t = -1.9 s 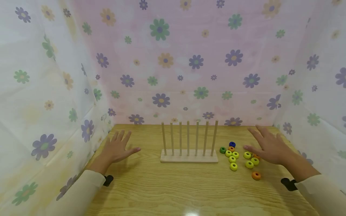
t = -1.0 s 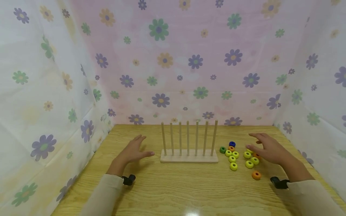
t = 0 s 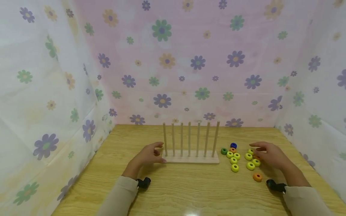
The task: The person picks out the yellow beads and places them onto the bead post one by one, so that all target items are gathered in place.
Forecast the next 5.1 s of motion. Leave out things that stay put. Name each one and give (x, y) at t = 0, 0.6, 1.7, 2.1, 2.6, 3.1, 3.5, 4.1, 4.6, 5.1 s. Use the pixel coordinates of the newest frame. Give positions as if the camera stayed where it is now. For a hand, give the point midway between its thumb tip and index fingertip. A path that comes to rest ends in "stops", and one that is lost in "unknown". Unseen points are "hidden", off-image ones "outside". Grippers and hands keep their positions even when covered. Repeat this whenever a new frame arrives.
yellow bead: (251, 152) (251, 151) (250, 149) (247, 145) (244, 140) (239, 135) (236, 132) (233, 128) (231, 126) (229, 123)
right hand: (254, 149) (255, 152) (253, 150) (249, 146) (246, 141) (243, 136) (240, 133) (237, 129) (235, 126) (232, 124)

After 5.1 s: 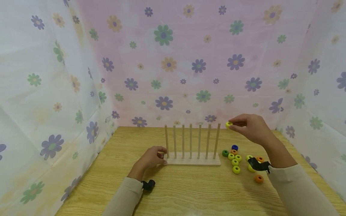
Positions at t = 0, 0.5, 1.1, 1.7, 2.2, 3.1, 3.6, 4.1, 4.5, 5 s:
yellow bead: (229, 125) (224, 121) (219, 119) (213, 119) (207, 120) (196, 120) (190, 119) (185, 120) (179, 120) (174, 123)
right hand: (233, 125) (228, 122) (223, 120) (216, 119) (210, 120) (199, 121) (193, 120) (188, 121) (182, 122) (177, 124)

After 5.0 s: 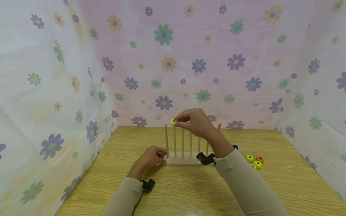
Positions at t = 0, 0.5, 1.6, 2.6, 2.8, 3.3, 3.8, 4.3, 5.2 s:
yellow bead: (174, 122) (170, 123) (166, 123) (165, 125) (166, 125) (166, 126) (166, 126) (165, 126) (168, 156)
right hand: (177, 124) (173, 124) (169, 124) stops

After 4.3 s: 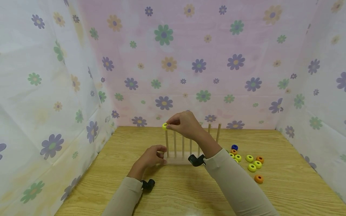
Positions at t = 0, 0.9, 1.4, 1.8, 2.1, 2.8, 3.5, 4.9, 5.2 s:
yellow bead: (165, 126) (168, 156) stops
right hand: (169, 127) (169, 126) (170, 125) (175, 125) (178, 126) (194, 129) (212, 138) (231, 143) (232, 146)

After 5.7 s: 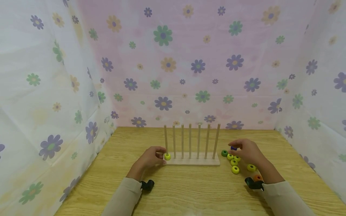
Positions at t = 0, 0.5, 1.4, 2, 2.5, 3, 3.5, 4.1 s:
yellow bead: (230, 157) (230, 157) (230, 156) (230, 155) (230, 154) (230, 151) (230, 149) (230, 142)
right hand: (232, 149) (232, 153) (232, 157) (232, 155) (232, 153) (231, 151) (231, 148) (231, 144)

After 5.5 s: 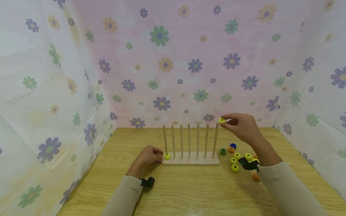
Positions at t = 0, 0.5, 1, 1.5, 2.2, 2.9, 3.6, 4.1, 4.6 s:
yellow bead: (222, 121) (217, 116) (210, 115) (203, 114) (191, 116) (180, 120) (170, 123) (167, 123) (165, 124)
right hand: (224, 122) (219, 117) (212, 116) (205, 115) (193, 117) (182, 121) (172, 124) (169, 125) (168, 126)

